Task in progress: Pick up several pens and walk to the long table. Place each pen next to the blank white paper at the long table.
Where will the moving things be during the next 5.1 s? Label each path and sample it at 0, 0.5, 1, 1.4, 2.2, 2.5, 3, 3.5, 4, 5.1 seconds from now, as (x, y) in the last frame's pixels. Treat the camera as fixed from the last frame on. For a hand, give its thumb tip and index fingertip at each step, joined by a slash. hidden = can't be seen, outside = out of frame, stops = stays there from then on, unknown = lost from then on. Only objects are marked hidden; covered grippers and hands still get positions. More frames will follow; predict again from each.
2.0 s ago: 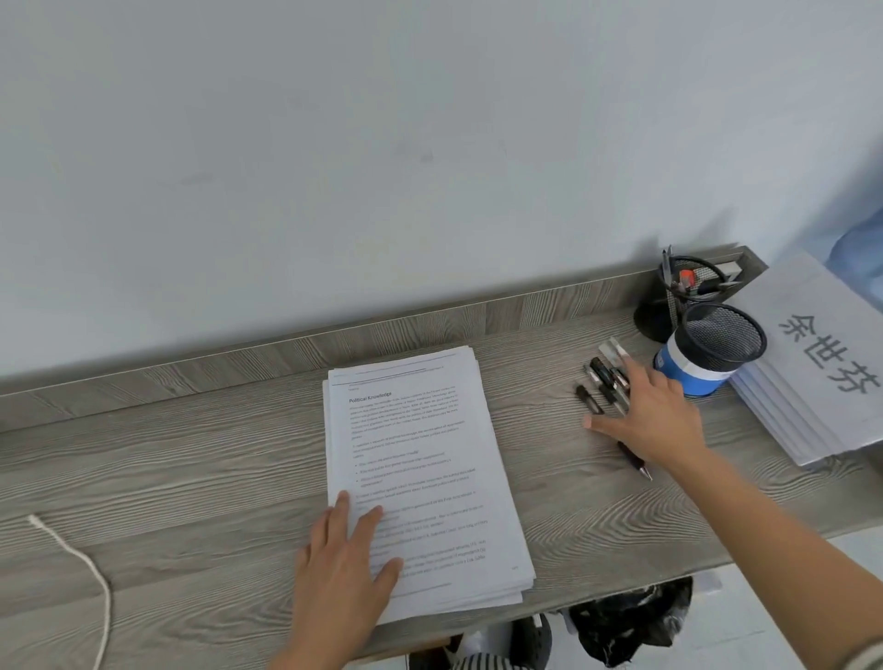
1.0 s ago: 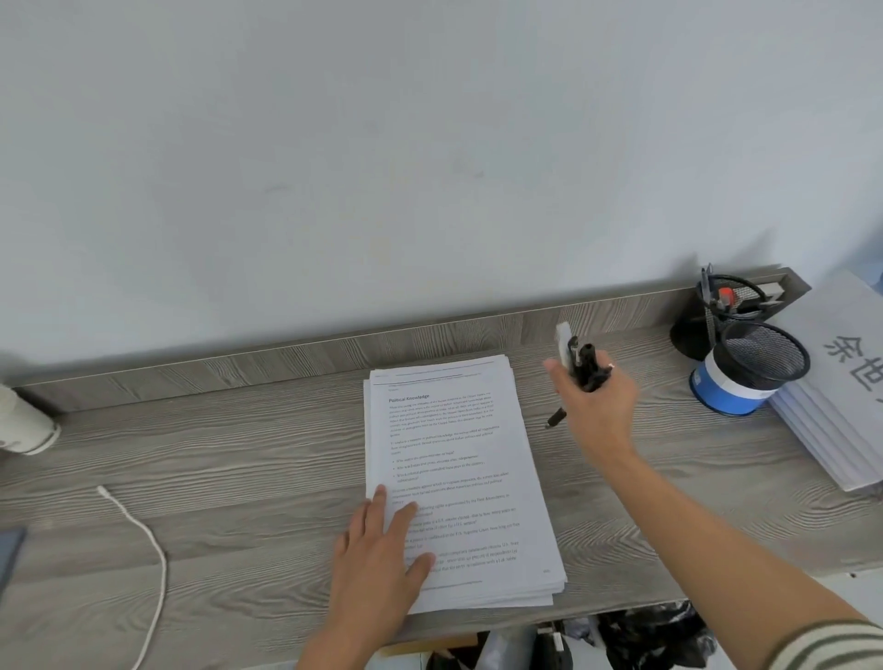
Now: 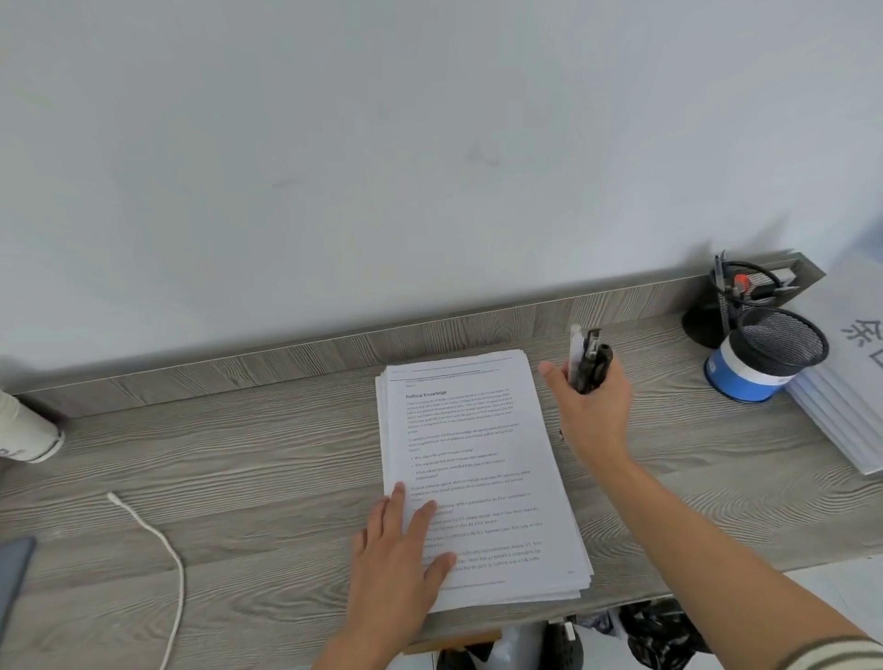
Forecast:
clear pen with black cap: (593, 365) (602, 389) (459, 435) (405, 489) outside hidden hidden hidden hidden hidden
left hand: (453, 543)/(432, 488) (447, 552)/(431, 494) (415, 448)/(401, 403) (369, 444)/(381, 474) outside unknown
right hand: (545, 362)/(572, 376) (560, 384)/(568, 402) (473, 444)/(490, 434) (414, 511)/(437, 493) outside outside unknown

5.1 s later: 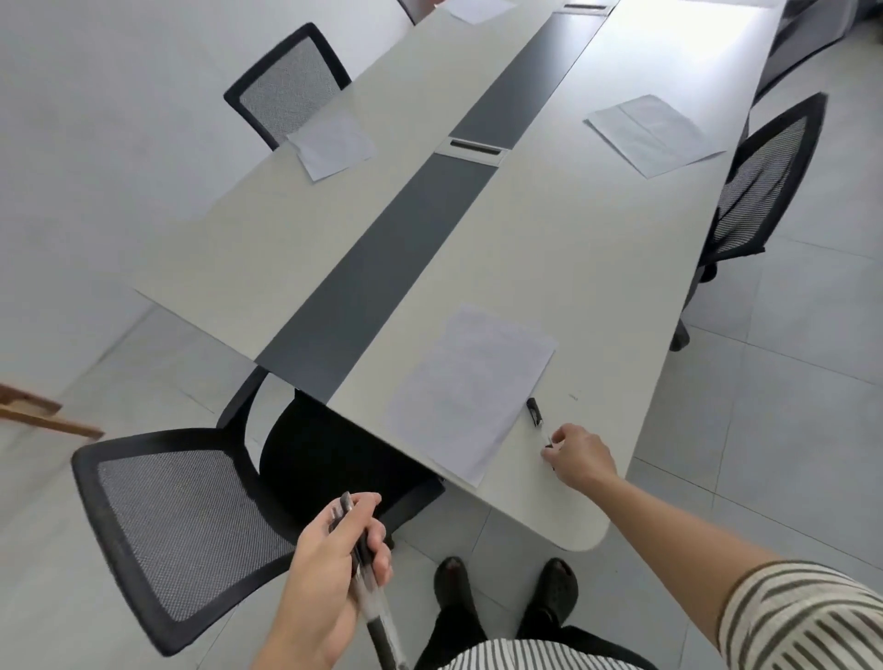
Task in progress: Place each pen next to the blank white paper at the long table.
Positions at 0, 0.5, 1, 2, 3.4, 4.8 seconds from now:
slim clear pen with black grip: hidden hidden (650, 485) outside (798, 71) (675, 112)
black retractable pen: (367, 594) (415, 431) (615, 381) outside (838, 32) outside
left hand: (374, 495)/(380, 498) (427, 371)/(423, 391) (690, 377)/(686, 402) outside (774, 37)/(782, 47) outside
right hand: (548, 447)/(554, 445) (556, 448)/(562, 446) (667, 512)/(665, 508) outside (840, 58)/(844, 71) outside

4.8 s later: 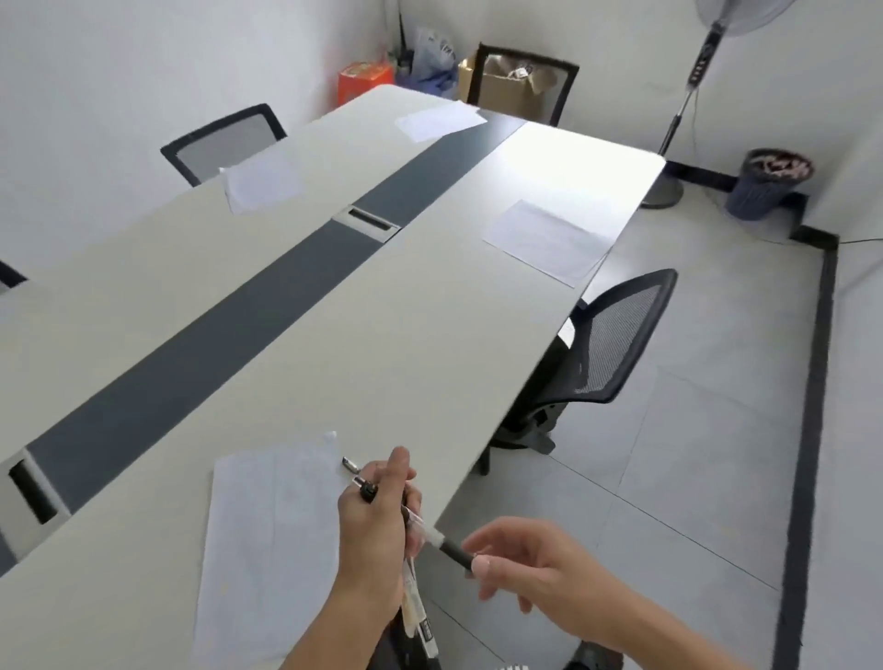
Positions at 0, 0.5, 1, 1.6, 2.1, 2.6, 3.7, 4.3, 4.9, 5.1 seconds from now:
black retractable pen: (425, 529) (749, 464) (817, 302) (824, 214) (695, 171) (596, 186) (579, 201) stops
slim clear pen with black grip: hidden hidden hidden hidden hidden hidden (705, 102) (757, 71) (684, 32) (658, 28)
white pen with orange pattern: hidden hidden hidden hidden hidden hidden (712, 109) (718, 92) (661, 38) (639, 39)
white pen with translucent cap: hidden hidden hidden hidden hidden hidden (710, 109) (681, 68) (661, 38) hidden
left hand: (400, 447)/(411, 478) (764, 409)/(743, 429) (737, 270)/(736, 279) (739, 183)/(745, 187) (666, 172)/(674, 180) (623, 163)/(632, 170) (687, 81)/(688, 93) (700, 76)/(702, 82) (648, 23)/(649, 28) (622, 28)/(623, 33)
right hand: (470, 557)/(463, 552) (797, 489)/(817, 514) (860, 324)/(847, 332) (855, 228)/(847, 234) (721, 170)/(724, 177) (615, 179)/(619, 186) (717, 97)/(712, 107) (771, 67)/(773, 79) (698, 31)/(703, 37) (670, 30)/(680, 28)

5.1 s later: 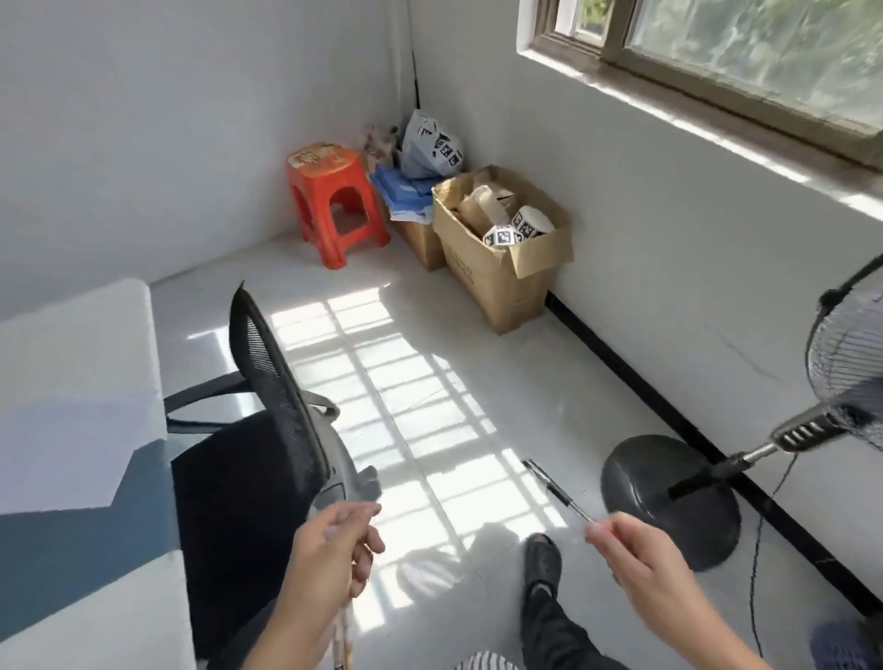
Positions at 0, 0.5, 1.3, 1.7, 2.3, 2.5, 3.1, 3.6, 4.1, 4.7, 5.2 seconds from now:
slim clear pen with black grip: (559, 492) (446, 293) (241, 221) (157, 217) (49, 338) (74, 359) (88, 362) stops
white pen with orange pattern: (346, 635) (346, 344) (153, 223) (130, 192) (31, 237) (20, 242) outside outside outside outside outside
white pen with translucent cap: hidden hidden hidden hidden hidden (93, 290) (54, 273) (16, 184) outside outside outside
left hand: (374, 511)/(385, 515) (332, 361)/(344, 363) (162, 270)/(172, 268) (118, 251)/(128, 249) (18, 310)/(45, 304) (14, 321)/(39, 315) outside outside outside outside outside
right hand: (586, 529)/(603, 565) (469, 290)/(486, 304) (256, 210)/(264, 212) (176, 197)/(179, 197) (57, 310)/(63, 314) (87, 332)/(82, 340) (55, 292)/(55, 297) (8, 177)/(15, 184) outside outside outside

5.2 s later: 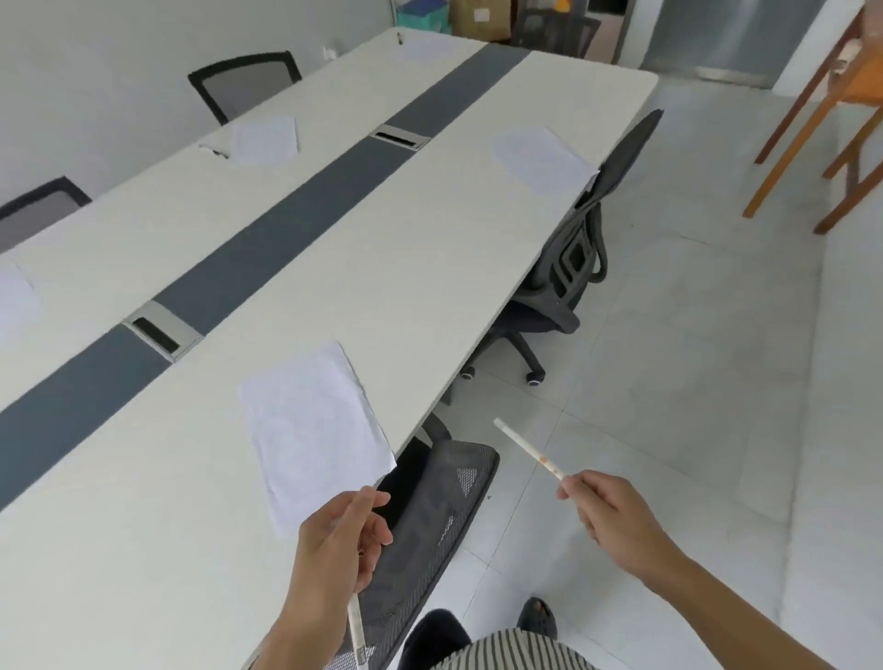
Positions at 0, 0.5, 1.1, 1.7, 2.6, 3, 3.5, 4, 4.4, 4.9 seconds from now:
white pen with orange pattern: (533, 452) (388, 330) (364, 348) (433, 276) hidden hidden hidden hidden hidden hidden
white pen with translucent cap: (356, 622) (307, 572) (314, 529) (518, 317) (723, 150) (740, 120) (674, 91) (582, 127) stops
left hand: (369, 491)/(391, 505) (286, 465)/(310, 471) (278, 437)/(308, 444) (472, 249)/(501, 282) (663, 150)/(670, 159) (677, 110)/(682, 114) (662, 95)/(668, 97) (616, 92)/(618, 99) (611, 84)/(611, 95) (666, 52)/(671, 53)
right hand: (569, 480)/(559, 506) (418, 344)/(428, 364) (404, 364)/(410, 359) (560, 307)/(562, 326) (751, 159)/(747, 171) (766, 129)/(760, 137) (694, 95)/(700, 98) (599, 122)/(600, 132) (601, 124)/(600, 129) (708, 74)/(708, 78)

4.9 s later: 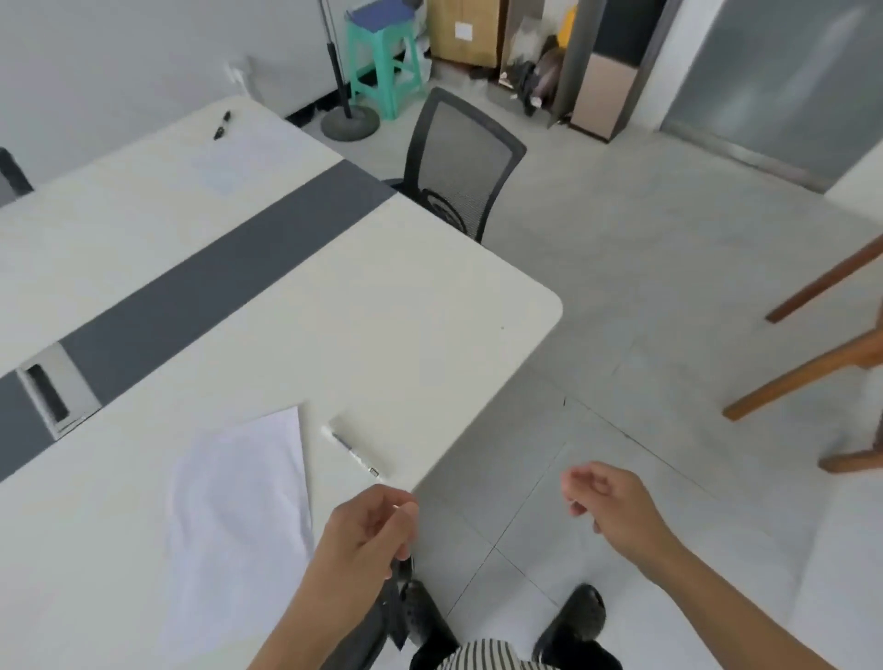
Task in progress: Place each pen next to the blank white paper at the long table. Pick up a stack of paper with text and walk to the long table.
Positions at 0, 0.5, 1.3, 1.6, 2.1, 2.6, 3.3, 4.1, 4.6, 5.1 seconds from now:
left hand: (408, 511)/(420, 518) (664, 400)/(678, 403) (673, 108)/(679, 112) (654, 62)/(652, 70) (574, 27)/(578, 29) outside outside outside outside outside
right hand: (564, 484)/(560, 493) (846, 425)/(838, 420) (784, 137)/(782, 129) (756, 74)/(752, 67) outside outside outside outside outside outside

